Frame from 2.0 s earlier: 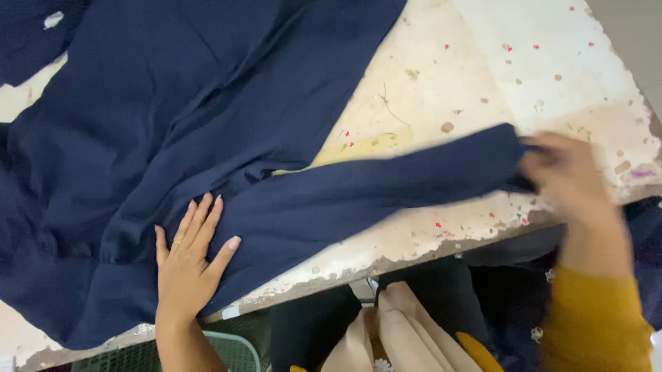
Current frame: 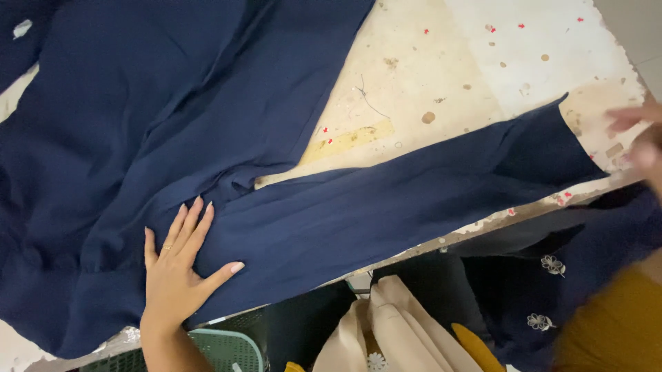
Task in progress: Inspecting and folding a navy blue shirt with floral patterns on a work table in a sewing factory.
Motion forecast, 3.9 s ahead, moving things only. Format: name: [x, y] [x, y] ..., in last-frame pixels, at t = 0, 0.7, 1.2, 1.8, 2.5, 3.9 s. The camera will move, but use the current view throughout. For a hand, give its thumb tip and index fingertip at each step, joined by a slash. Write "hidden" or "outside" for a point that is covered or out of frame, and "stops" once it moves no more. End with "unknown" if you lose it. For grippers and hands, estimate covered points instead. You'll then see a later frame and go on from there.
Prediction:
navy blue long-sleeved shirt: [165, 134] [162, 129] [166, 132] [164, 132] [163, 136] [141, 157]
left hand: [240, 265]/[213, 208] [247, 266]/[219, 207] [268, 271]/[232, 206] unknown

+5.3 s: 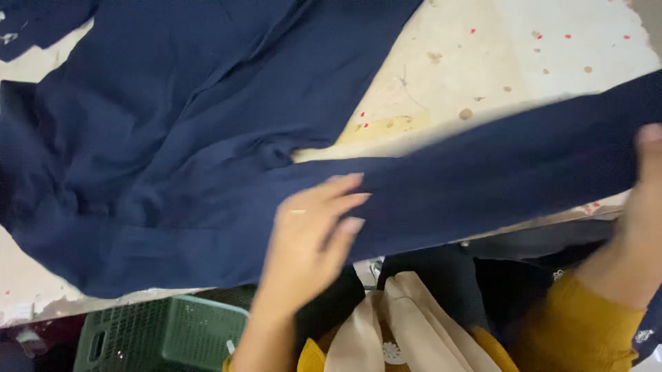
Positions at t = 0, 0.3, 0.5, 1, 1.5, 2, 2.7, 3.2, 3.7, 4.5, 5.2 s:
navy blue long-sleeved shirt: [212, 114] [220, 114] [224, 116] [257, 102] [348, 98] [360, 104] [362, 88] [357, 95] [380, 52] [374, 72] [376, 80]
left hand: [360, 226]/[366, 199] [285, 225]/[289, 199] [288, 233]/[269, 187] [242, 237]/[220, 197] [321, 261]/[295, 208] [285, 290]/[239, 218] [289, 220]/[229, 176] [290, 254]/[310, 222] [50, 195]/[56, 150] [170, 255]/[175, 245] [208, 277]/[213, 241]
right hand: [607, 143]/[643, 124] [544, 147]/[567, 123] [494, 161]/[497, 123] [561, 152]/[573, 124] [531, 125]/[536, 88] [441, 157]/[432, 121] [309, 107]/[296, 75] [375, 244]/[350, 234] [581, 111]/[565, 89] [436, 154]/[432, 113] [435, 149]/[432, 111]

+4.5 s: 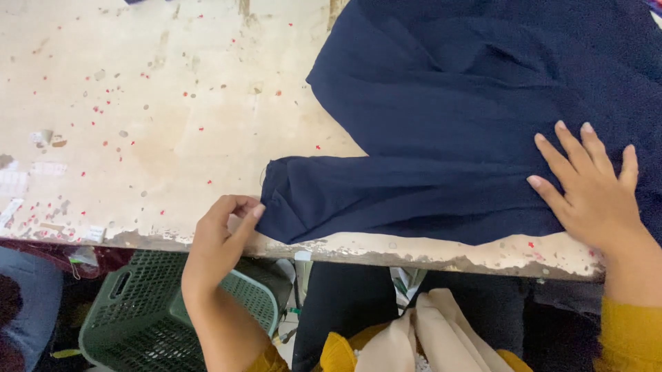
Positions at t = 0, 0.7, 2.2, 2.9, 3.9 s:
navy blue long-sleeved shirt: [507, 88] [502, 97] [498, 101] [495, 100] [481, 100]
left hand: [257, 213]/[259, 206] [278, 244]/[291, 212] [239, 179]/[239, 153] [270, 192]/[285, 194] [272, 195]/[256, 203]
right hand: [534, 183]/[537, 142] [534, 178]/[536, 140] [618, 199]/[602, 200] [465, 149]/[467, 149] [467, 145]/[467, 149]

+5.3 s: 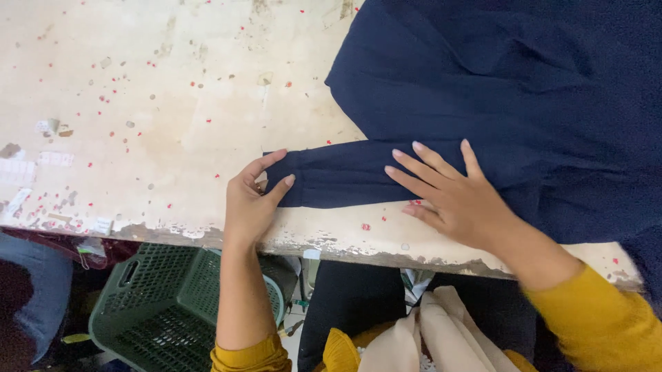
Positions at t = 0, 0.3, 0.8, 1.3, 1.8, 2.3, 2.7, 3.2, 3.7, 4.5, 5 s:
navy blue long-sleeved shirt: [517, 93] [526, 89] [572, 85] [597, 89] [584, 93] [522, 122] [474, 92] [482, 94] [481, 91] [476, 99] [469, 110]
left hand: [290, 178]/[287, 152] [315, 183]/[319, 157] [439, 167]/[414, 122] [480, 247]/[482, 237] [436, 273]/[446, 244] [221, 164]/[182, 151] [271, 123]/[241, 86] [365, 229]/[371, 181] [343, 230]/[375, 203] [324, 248]/[355, 224] [380, 221]/[384, 174]
right hand: [404, 209]/[388, 168] [401, 206]/[389, 162] [460, 181]/[455, 160] [560, 278]/[526, 257] [550, 292]/[553, 294] outside [577, 203]/[589, 157] [567, 249]/[568, 202] [367, 285]/[393, 260] [420, 300]/[404, 283] [488, 274]/[491, 214]

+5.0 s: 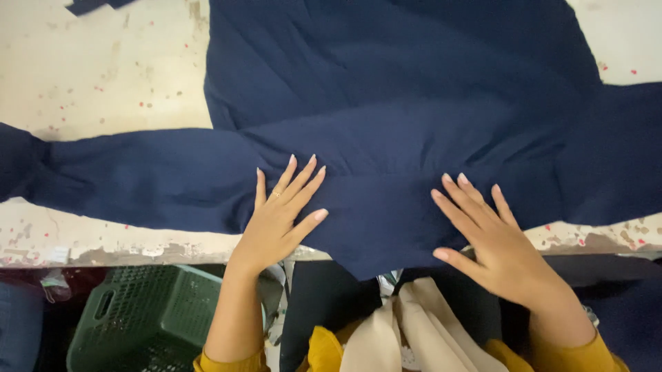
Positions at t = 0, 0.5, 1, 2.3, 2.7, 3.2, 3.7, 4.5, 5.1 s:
left hand: [325, 217]/[326, 172] [298, 243]/[323, 221] [290, 227]/[314, 222] [411, 229]/[413, 182] [417, 248]/[415, 187] [461, 250]/[469, 199] [453, 276]/[467, 201] [230, 201]/[241, 170] [284, 237]/[269, 174]
right hand: [433, 255]/[429, 198] [326, 287]/[345, 260] [377, 248]/[366, 251] [462, 248]/[447, 239] [472, 250]/[471, 245] [541, 179]/[535, 150] [590, 167]/[583, 130] [558, 193]/[558, 153] [541, 223]/[562, 154]

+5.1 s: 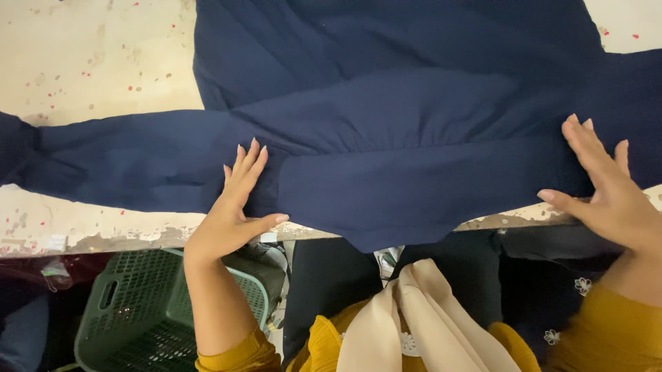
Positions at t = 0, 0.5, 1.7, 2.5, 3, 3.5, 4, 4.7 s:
navy blue long-sleeved shirt: [398, 83] [402, 47] [403, 50] [398, 57] stops
left hand: [283, 213]/[265, 148] [282, 174]/[265, 107] [277, 170]/[264, 113] [304, 177]/[297, 134] [368, 230]/[365, 184] [332, 226]/[325, 184] [354, 250]/[342, 191] [332, 222]/[322, 173]
right hand: [544, 191]/[566, 120] [533, 140]/[551, 75] [542, 143]/[552, 80] [506, 160]/[511, 116] [435, 228]/[424, 186] [468, 208]/[456, 175] [464, 212]/[463, 174] [464, 217]/[463, 175]

